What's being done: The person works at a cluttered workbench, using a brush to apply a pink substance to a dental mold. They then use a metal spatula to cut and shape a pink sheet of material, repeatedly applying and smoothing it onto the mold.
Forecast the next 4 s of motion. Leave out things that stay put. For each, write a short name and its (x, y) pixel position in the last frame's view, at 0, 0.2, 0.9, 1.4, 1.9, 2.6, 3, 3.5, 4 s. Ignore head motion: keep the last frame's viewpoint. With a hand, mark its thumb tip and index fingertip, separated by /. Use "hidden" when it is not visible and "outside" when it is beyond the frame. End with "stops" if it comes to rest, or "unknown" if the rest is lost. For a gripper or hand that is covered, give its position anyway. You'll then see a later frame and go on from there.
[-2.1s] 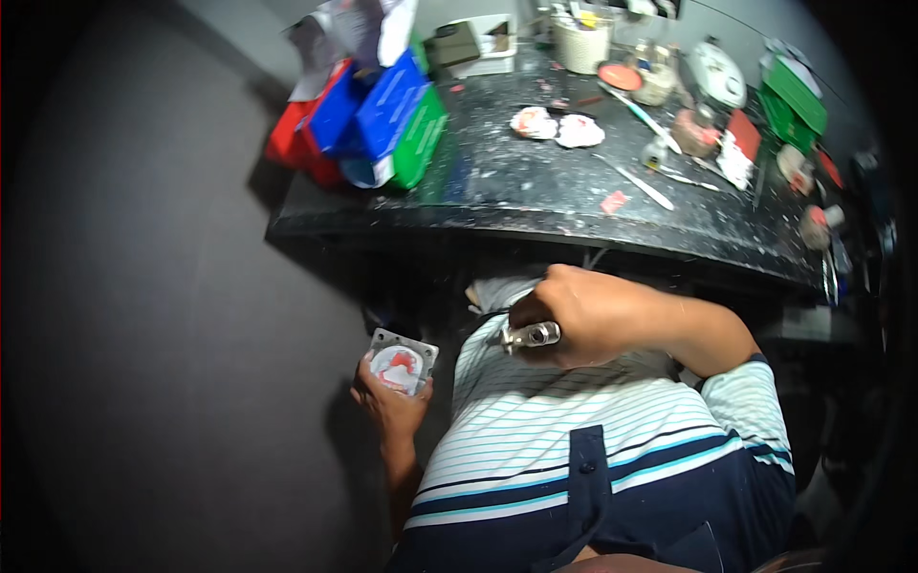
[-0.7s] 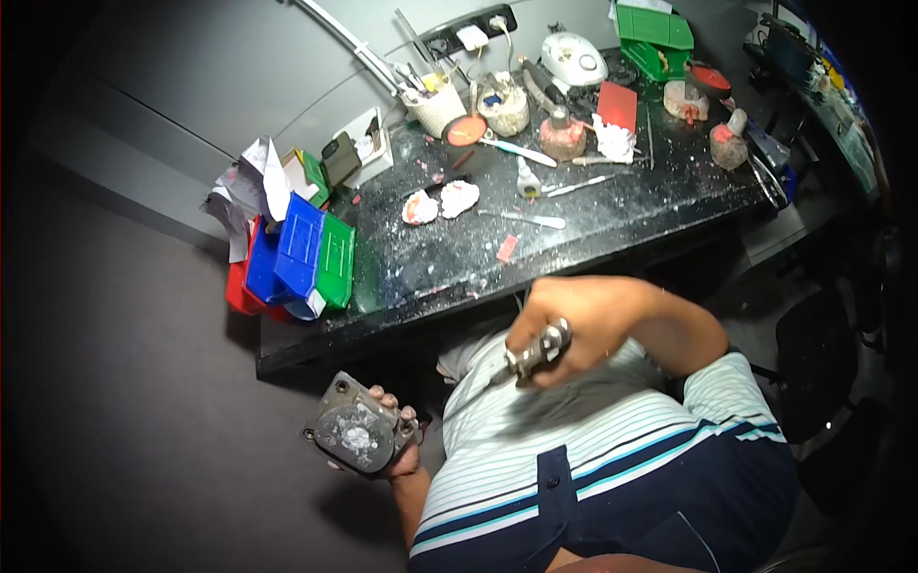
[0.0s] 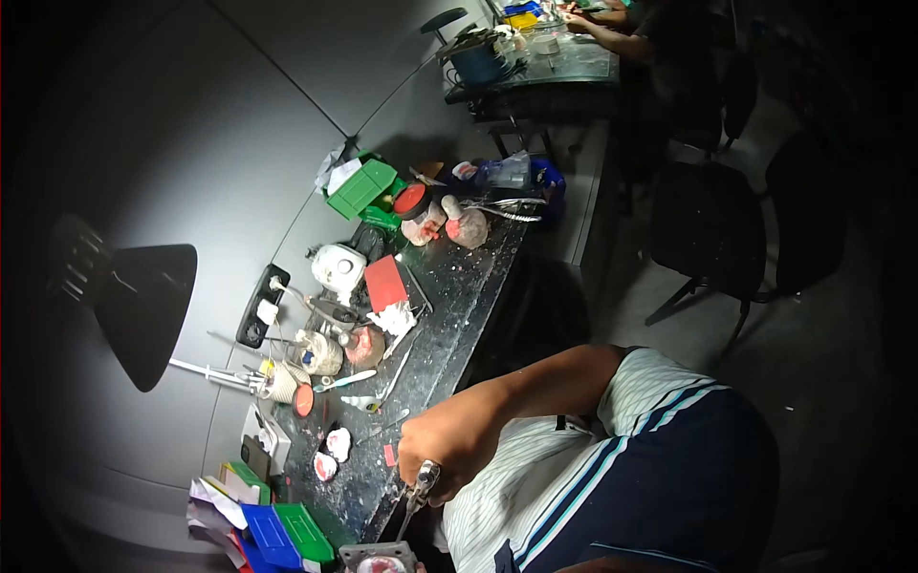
metal flask with dental mold: (379, 562) (380, 545) (385, 538) (351, 515) (342, 503) stops
metal air blow gun: (423, 483) (419, 477) (455, 456) (538, 316) (546, 281) hidden hidden hidden hidden
pink wax sheet: (384, 282) (384, 282) (384, 282) (384, 282) (384, 282) (380, 264) (375, 244) (374, 250) (401, 274)
left hand: (413, 558)/(338, 564) (417, 532)/(344, 538) (416, 538)/(361, 541) (381, 518)/(323, 517) (371, 506)/(321, 506) (371, 506)/(324, 501) (372, 506)/(324, 502) (378, 500)/(322, 490) (353, 502)/(302, 486)
right hand: (440, 500)/(444, 480) (440, 493)/(442, 476) (475, 475)/(468, 470) (544, 341)/(548, 334) (529, 292)/(541, 286) (393, 284)/(402, 265) (394, 277)/(396, 269) (408, 265)/(404, 260) (376, 282)/(395, 248)

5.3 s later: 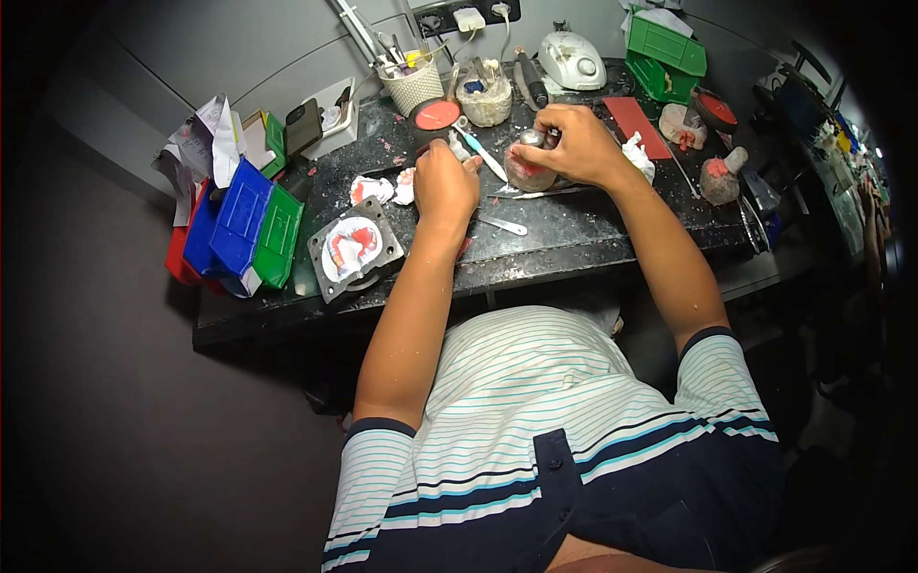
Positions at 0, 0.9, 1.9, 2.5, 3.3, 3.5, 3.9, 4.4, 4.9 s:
red lighter: (551, 139) (556, 148) (590, 143) hidden hidden (588, 168) hidden hidden hidden
small gray lamp cap: (532, 139) (534, 146) (566, 145) (546, 135) stops
small white glue bottle: (458, 149) (462, 159) (462, 159) (462, 159) (462, 159) (462, 159) (462, 159) (462, 159) (484, 202)
small round pan of pink wax: (436, 115) (436, 115) (436, 115) (436, 115) (436, 115) (437, 116) (488, 118) (497, 120) (497, 120)
left hand: (475, 161)/(449, 158) (548, 189)/(511, 148) (568, 194)/(521, 146) (556, 189)/(506, 145) (500, 149)/(470, 120) (426, 116)/(417, 117) (455, 129)/(466, 126) (439, 182)/(448, 156) (471, 210)/(488, 188)
right hand: (517, 151)/(548, 138) (526, 163)/(534, 141) (575, 149)/(580, 138) (556, 137)/(573, 152) (574, 149)/(593, 161) (574, 178)/(577, 156) (550, 198)/(557, 171) (541, 191)/(546, 160) (540, 191)/(548, 168)

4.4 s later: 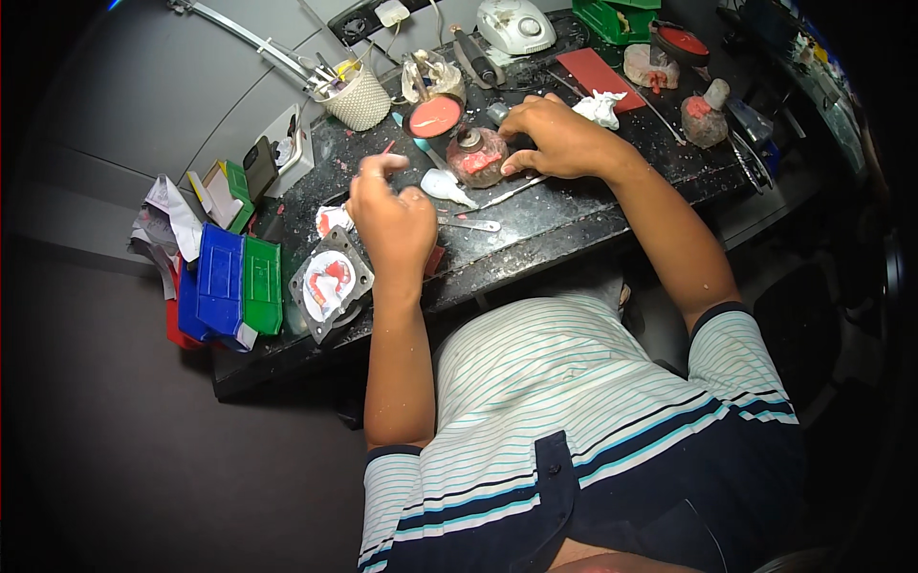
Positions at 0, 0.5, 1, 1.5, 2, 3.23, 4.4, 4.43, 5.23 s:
metal flask with dental mold: (330, 285) (330, 285) (330, 285) (330, 285) (330, 285) (356, 268) (357, 263) (357, 263) (370, 257)
crumpled white tissue: (600, 109) (600, 109) (600, 109) (600, 109) (583, 114) (589, 71) stops
small white glue bottle: (445, 188) (451, 201) (351, 148) stops
double-ended metal wax spatula: (508, 195) (508, 195) (508, 195) (508, 195) (508, 195) (472, 218) (446, 163) (448, 163) (496, 143)
left hand: (397, 194)/(399, 165) (439, 212)/(450, 186) (348, 150)/(337, 136) (358, 153)/(342, 139) (346, 171)/(305, 133) (369, 277)/(295, 237) (385, 289)/(311, 273) (385, 289)/(313, 274) (401, 287)/(327, 265)
right hand: (508, 174)/(507, 139) (507, 175)/(511, 147) (508, 174)/(516, 153) (490, 181)/(509, 161) (551, 138)/(553, 99) (541, 182)/(536, 166) (523, 138)/(520, 129) (524, 137)/(522, 128) (530, 125)/(535, 122)

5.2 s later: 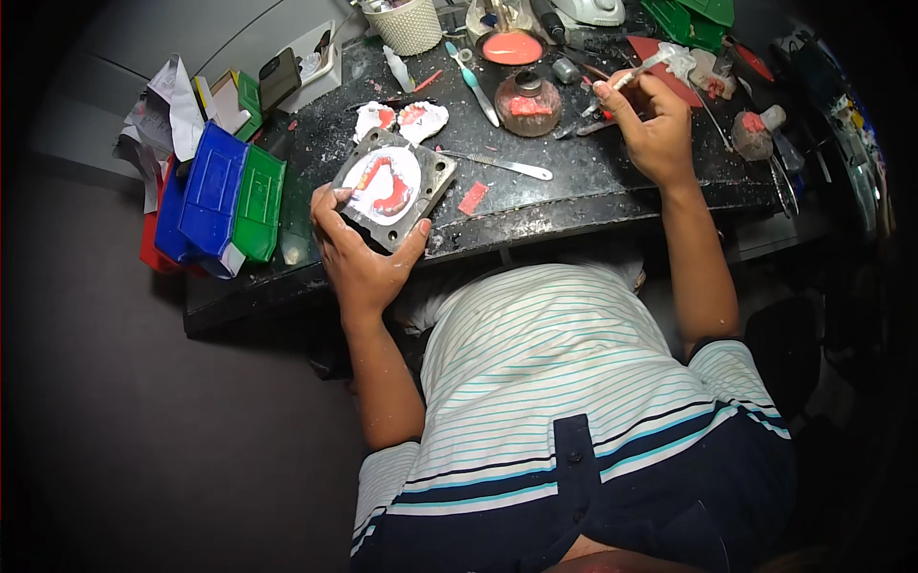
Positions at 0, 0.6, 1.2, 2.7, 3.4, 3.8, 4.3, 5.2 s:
double-ended metal wax spatula: (625, 80) (645, 83) (618, 81) stops
left hand: (421, 225)/(343, 186) (420, 224)/(340, 188) (425, 225)/(341, 188) (426, 235)/(341, 186) (421, 249)/(338, 182) stops
right hand: (601, 88)/(603, 87) (622, 82)/(621, 70) (615, 91)/(607, 78) (641, 80)/(624, 67) stops

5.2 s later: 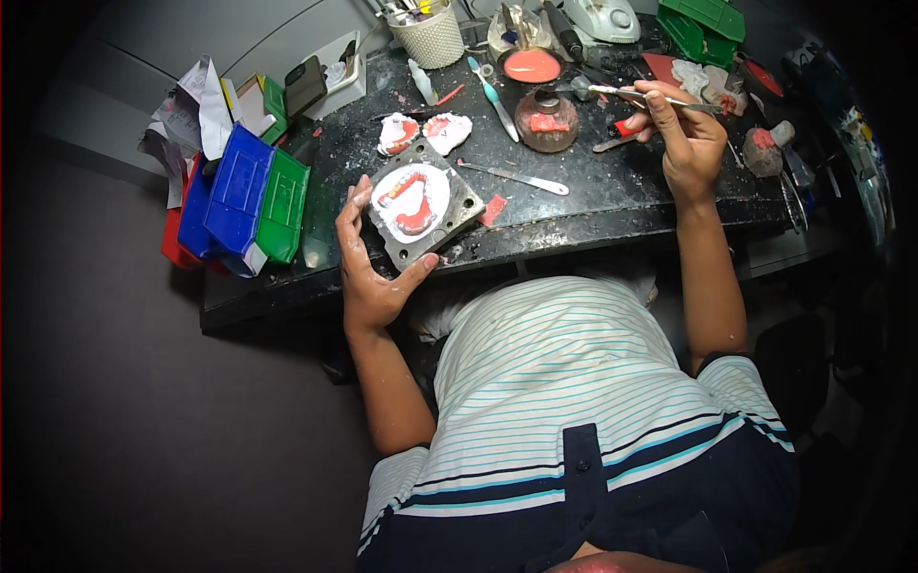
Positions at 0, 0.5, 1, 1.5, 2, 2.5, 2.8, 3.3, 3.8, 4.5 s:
double-ended metal wax spatula: (631, 95) (631, 95) (631, 95) (634, 95) (632, 96) (630, 102) (629, 102) (628, 102) (612, 103) (602, 100)
right hand: (652, 97)/(637, 83) (651, 99)/(635, 85) (651, 100)/(635, 84) (649, 101)/(636, 83) (648, 100)/(635, 85) (639, 108)/(625, 94) (639, 107)/(626, 90) (630, 108)/(618, 91) (621, 111)/(607, 98) (609, 107)/(597, 94)

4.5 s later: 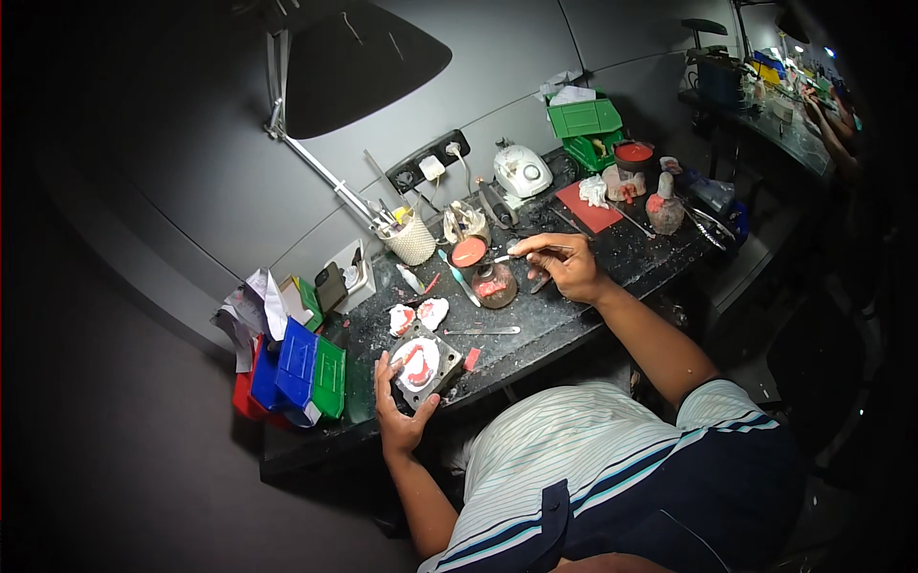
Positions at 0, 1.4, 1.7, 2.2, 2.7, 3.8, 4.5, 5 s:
pink wax sheet: (588, 208) (588, 208) (588, 208) (588, 208) (588, 208) (588, 208) (589, 190) (554, 215)
double-ended metal wax spatula: (522, 254) (576, 288) (585, 285) (594, 291) (602, 306) (557, 311) stops
left hand: (437, 396)/(400, 363) (439, 397)/(403, 363) (440, 396)/(403, 361) (441, 400)/(404, 365) (439, 398)/(401, 360) (447, 393)/(385, 359) (376, 362)/(360, 347) (378, 369)/(363, 354)
right hand: (529, 256)/(516, 251) (588, 287)/(571, 279) (596, 286)/(583, 282) (607, 292)/(597, 287) (632, 293)/(619, 294) (586, 289)/(562, 284) (586, 205)/(594, 178) (574, 236)/(557, 210)

